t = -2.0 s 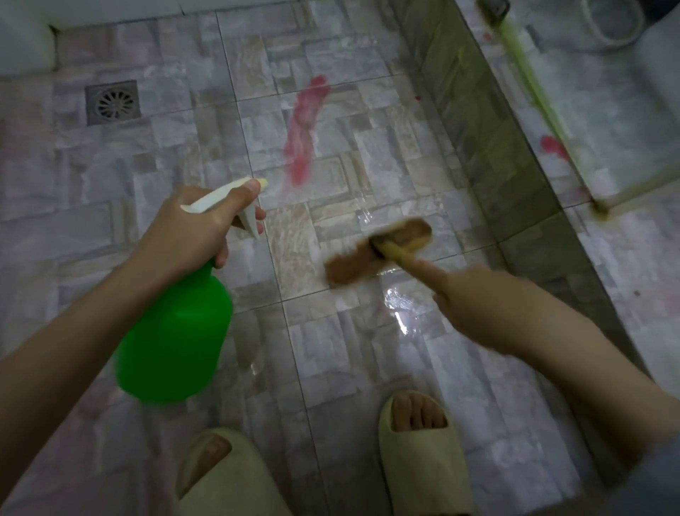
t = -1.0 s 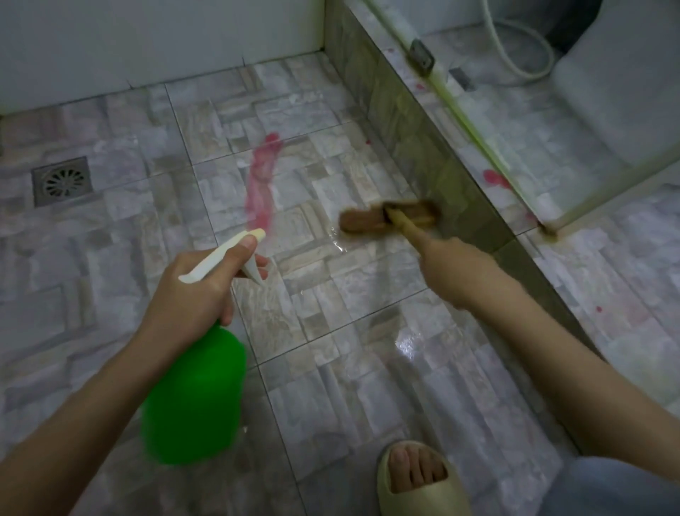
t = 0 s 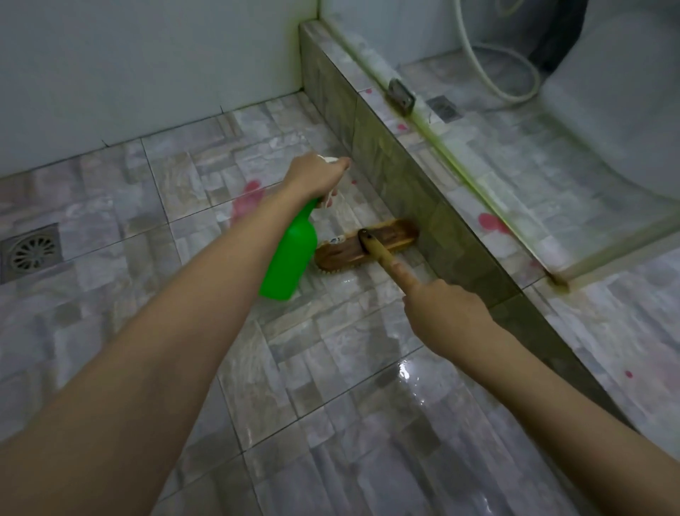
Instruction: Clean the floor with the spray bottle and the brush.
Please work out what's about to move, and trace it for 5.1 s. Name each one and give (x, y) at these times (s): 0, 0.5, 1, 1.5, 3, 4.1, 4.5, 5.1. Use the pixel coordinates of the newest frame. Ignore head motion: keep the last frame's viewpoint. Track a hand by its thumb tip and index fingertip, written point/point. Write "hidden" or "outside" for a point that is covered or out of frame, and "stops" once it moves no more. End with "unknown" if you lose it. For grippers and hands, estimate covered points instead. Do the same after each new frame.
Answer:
green spray bottle: (291, 247) (287, 246) (218, 325) (189, 331) outside outside (7, 452) (42, 374)
wooden scrub brush with handle: (370, 245) (373, 244) (333, 192) (300, 154) (243, 312) (206, 266) (229, 271) (206, 166)
left hand: (346, 160)/(340, 190) (336, 144)/(329, 170) (244, 185)/(262, 213) (199, 186)/(221, 218) outside/(52, 388) outside/(11, 322) (12, 277)/(66, 299) (59, 207)/(113, 238)
right hand: (418, 295)/(396, 242) (424, 300)/(401, 243) (368, 225)/(338, 182) (338, 179)/(311, 152) (308, 335)/(240, 297) (247, 274)/(198, 251) (260, 267)/(254, 264) (256, 193)/(206, 158)

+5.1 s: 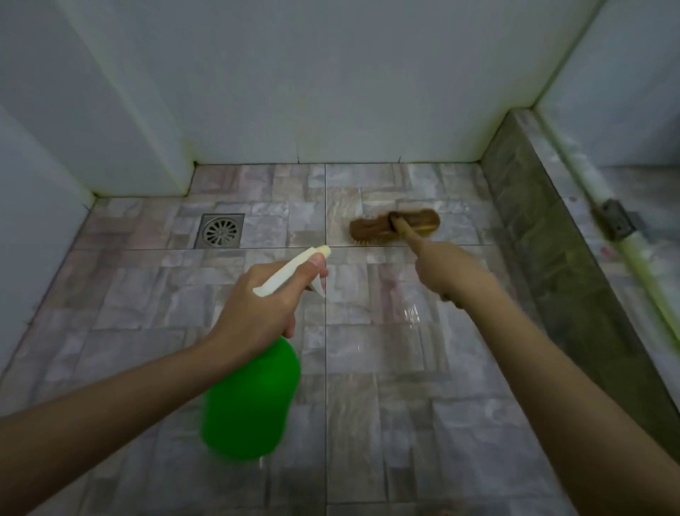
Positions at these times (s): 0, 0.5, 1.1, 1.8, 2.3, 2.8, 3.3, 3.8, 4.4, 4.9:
green spray bottle: (254, 381) (333, 304) (338, 282) (354, 295) (358, 300) (353, 295) (366, 300) (356, 276) (341, 224) (321, 208)
wooden scrub brush with handle: (397, 225) (431, 231) (436, 172) (502, 272) (534, 299) (534, 294) (563, 351) (562, 344) (499, 199) (471, 174)
left hand: (316, 249)/(329, 278) (370, 182)/(381, 206) (385, 149)/(389, 179) (409, 188)/(415, 217) (421, 188)/(428, 205) (411, 179)/(416, 188) (422, 189)/(424, 196) (398, 170)/(403, 184) (363, 127)/(373, 134) (336, 118)/(348, 128)
right hand: (432, 265)/(400, 217) (445, 274)/(434, 221) (454, 212)/(437, 168) (493, 332)/(511, 267) (448, 296)/(455, 279) (466, 280)/(480, 278) (499, 340)/(509, 351) (491, 335)/(504, 346) (450, 188)/(459, 198) (428, 186)/(437, 188)

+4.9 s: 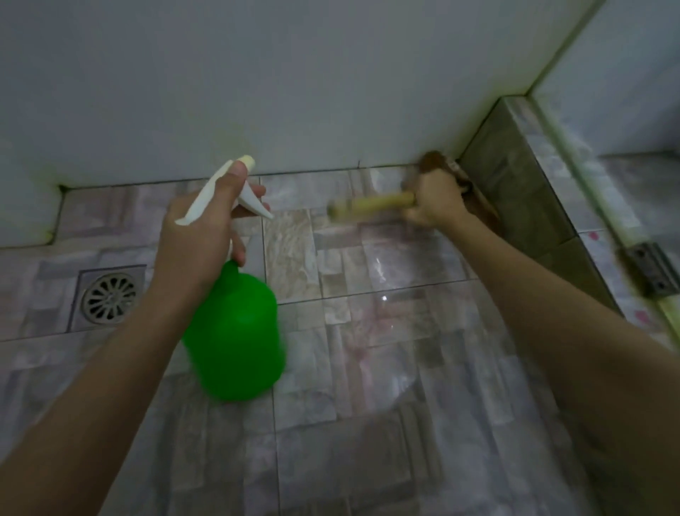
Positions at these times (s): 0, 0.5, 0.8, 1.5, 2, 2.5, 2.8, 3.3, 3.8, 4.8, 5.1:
green spray bottle: (234, 315) (241, 335) (237, 347) (200, 380) (24, 438) outside outside outside outside (8, 507) (91, 469)
wooden scrub brush with handle: (455, 191) (447, 217) (417, 195) (351, 173) (258, 177) (172, 190) (83, 193) (107, 234) (186, 239) (333, 220) (377, 189)
left hand: (242, 154)/(268, 164) (262, 172)/(286, 186) (267, 170)/(295, 193) (217, 198)/(248, 214) (22, 241)/(67, 253) outside outside outside outside (19, 282)/(93, 288) (112, 261)/(167, 270)
right hand: (399, 208)/(410, 207) (445, 251)/(431, 221) (423, 239)/(429, 193) (370, 207)/(361, 170) (272, 220)/(268, 178) (181, 231)/(185, 186) (86, 240)/(87, 183) (108, 253)/(112, 216) (195, 260)/(193, 222) (348, 247)/(339, 210) (386, 209)/(383, 179)

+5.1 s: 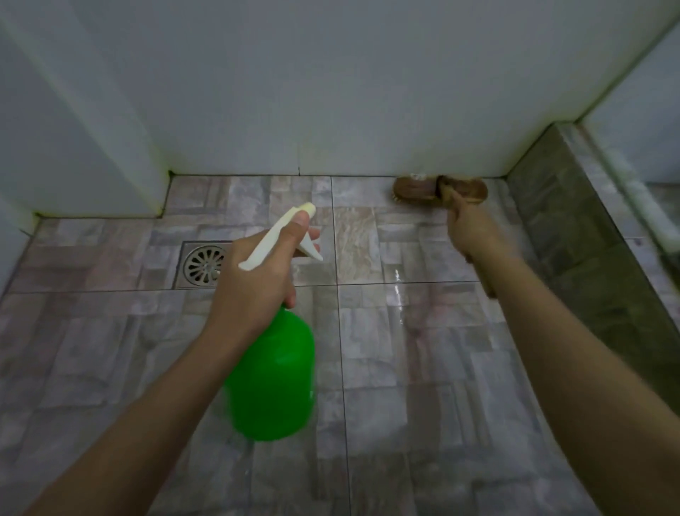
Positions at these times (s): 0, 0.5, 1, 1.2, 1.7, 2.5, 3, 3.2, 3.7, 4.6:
green spray bottle: (272, 354) (321, 340) (336, 369) (341, 391) (329, 448) (229, 440) (154, 475) (93, 508) outside (171, 487)
wooden scrub brush with handle: (443, 191) (479, 210) (497, 219) (523, 298) (525, 385) (418, 326) (286, 277) (289, 316) (282, 359) (395, 265)
left hand: (303, 207)/(327, 221) (355, 212)/(378, 233) (389, 237)/(404, 260) (397, 254)/(410, 274) (405, 300)/(417, 323) (276, 271)/(299, 276) (178, 292)/(211, 298) (97, 303)/(137, 292) (73, 332)/(121, 336) (218, 304)/(246, 313)
right hand: (451, 209)/(448, 184) (492, 235)/(490, 213) (511, 241)/(510, 219) (536, 333)/(534, 300) (541, 437)/(537, 387) (444, 358)/(429, 320) (310, 306)/(287, 268) (313, 354)/(294, 307) (305, 389)/(278, 343) (410, 294)/(400, 263)

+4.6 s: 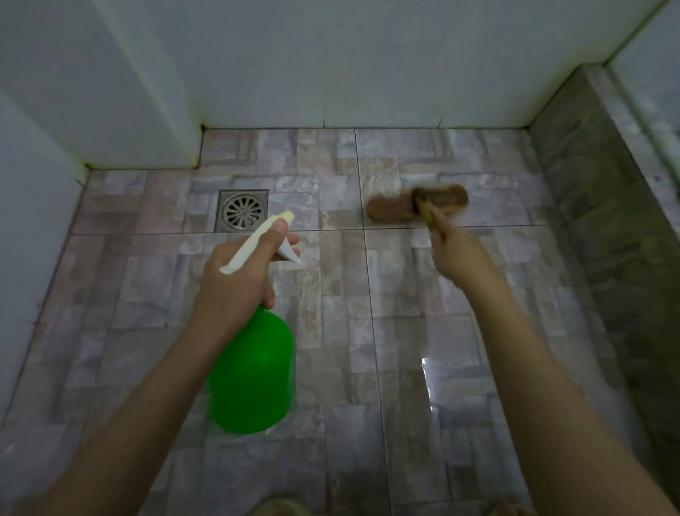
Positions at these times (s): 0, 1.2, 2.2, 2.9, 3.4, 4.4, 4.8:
green spray bottle: (253, 353) (124, 406) (217, 497) (326, 402) (239, 399) (128, 424) (151, 416)
wooden scrub brush with handle: (421, 204) (256, 203) (419, 311) (495, 302) (366, 203) (266, 237) (315, 177)
left hand: (281, 213)/(303, 223) (111, 253)/(143, 244) (270, 331)/(297, 348) (390, 282)/(407, 299) (265, 265)/(294, 274) (98, 279)/(141, 277) (117, 173)/(174, 177)
right hand: (435, 229)/(425, 203) (278, 232)/(258, 197) (433, 355)/(427, 311) (517, 340)/(509, 302) (391, 228)/(381, 202) (294, 274)/(276, 231) (321, 170)/(320, 172)

